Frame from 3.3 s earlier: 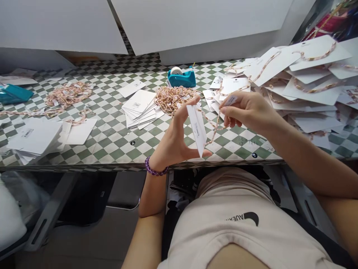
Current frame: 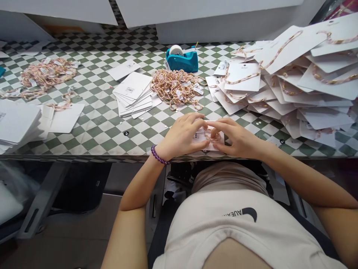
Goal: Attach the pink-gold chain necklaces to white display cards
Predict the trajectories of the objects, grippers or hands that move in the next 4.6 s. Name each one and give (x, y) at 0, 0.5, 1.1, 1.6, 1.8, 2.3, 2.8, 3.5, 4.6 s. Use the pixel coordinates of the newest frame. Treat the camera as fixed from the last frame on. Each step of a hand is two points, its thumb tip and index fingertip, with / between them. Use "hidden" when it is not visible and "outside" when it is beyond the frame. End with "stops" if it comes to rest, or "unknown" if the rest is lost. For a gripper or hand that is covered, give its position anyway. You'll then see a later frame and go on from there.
left hand: (208, 140)/(207, 128) (207, 139)/(205, 134) (206, 137)/(200, 141) (204, 135)/(206, 129) (203, 135)/(204, 129) (203, 135)/(205, 131) (205, 136)/(203, 128) (205, 136)/(205, 134) (205, 134)/(202, 137)
right hand: (214, 144)/(202, 124) (214, 139)/(205, 129) (212, 140)/(205, 133) (213, 138)/(207, 136) (212, 137)/(206, 134) (211, 138)/(208, 135) (211, 138)/(210, 135) (212, 138)/(209, 136) (211, 138)/(213, 135)

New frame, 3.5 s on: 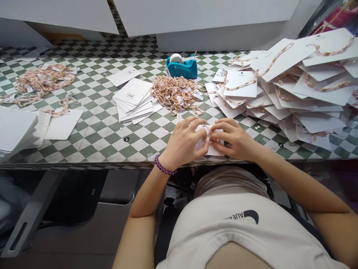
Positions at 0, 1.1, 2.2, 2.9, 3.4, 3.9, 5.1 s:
left hand: (207, 141)/(207, 138) (206, 139)/(203, 141) (209, 140)/(201, 145) (209, 140)/(205, 141) (207, 137)/(203, 140) stops
right hand: (214, 143)/(210, 141) (213, 143)/(214, 140) (214, 143)/(213, 140) (214, 143)/(213, 141) (214, 139)/(210, 137) (191, 52)/(190, 53) (195, 51)/(194, 53)

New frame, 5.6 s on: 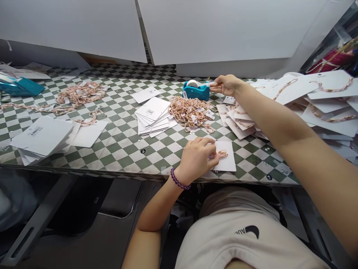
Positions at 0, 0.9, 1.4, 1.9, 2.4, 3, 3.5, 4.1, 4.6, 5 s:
piece of clear tape: (206, 84) (211, 95) (230, 133) (221, 155) stops
right hand: (214, 81)/(213, 83) (211, 98)/(214, 92) (230, 121)/(241, 116) (223, 157)/(225, 155) (221, 159)/(223, 157) (223, 161)/(227, 155) (222, 159)/(224, 155) (220, 157)/(220, 154) (221, 157)/(220, 152) (221, 159)/(222, 156)

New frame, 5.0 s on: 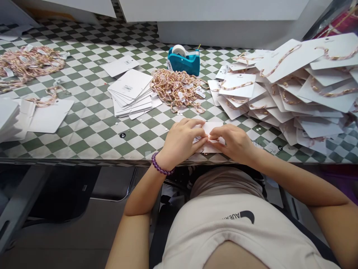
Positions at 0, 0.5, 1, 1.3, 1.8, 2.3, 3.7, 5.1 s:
piece of clear tape: (208, 137) (208, 131) (206, 130) (205, 129) (206, 129) (205, 137) (208, 141) (207, 139)
left hand: (207, 138)/(205, 139) (207, 138)/(206, 139) (205, 138)/(207, 138) (206, 138)/(206, 138) (204, 137)/(204, 137) (206, 137)/(205, 135) (202, 130)/(201, 130) (198, 129)/(201, 114)
right hand: (210, 141)/(212, 138) (210, 136)/(209, 129) (209, 135)/(205, 127) (209, 131)/(204, 125) (210, 124)/(207, 123) (208, 140)/(205, 133) (214, 158)/(211, 144) (212, 156)/(211, 137)

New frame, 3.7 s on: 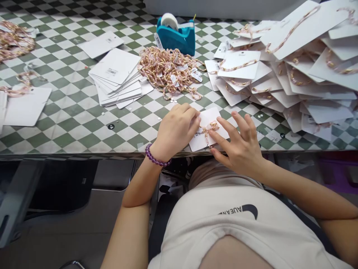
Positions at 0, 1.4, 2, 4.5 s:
white display card: (205, 129) (204, 127) (211, 134) (278, 46)
pink-gold chain necklace: (209, 129) (209, 127) (216, 132) (277, 55)
white display card: (115, 66) (115, 66) (115, 66) (100, 63)
left hand: (198, 118)/(198, 119) (194, 117)/(197, 100) (184, 126)/(193, 97) (207, 133)/(207, 133)
right hand: (212, 149)/(208, 134) (210, 147)/(208, 126) (221, 140)/(211, 121) (122, 59)/(118, 71)

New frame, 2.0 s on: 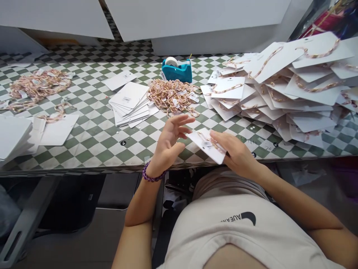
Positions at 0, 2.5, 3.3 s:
white display card: (207, 146) (253, 75) (253, 75)
pink-gold chain necklace: (211, 143) (254, 81) (254, 81)
white display card: (129, 96) (117, 95) (192, 137)
left hand: (184, 140)/(190, 117) (204, 144)/(205, 145) (175, 127)/(173, 115)
right hand: (217, 150)/(208, 135) (137, 93)/(132, 100) (202, 133)/(198, 132)

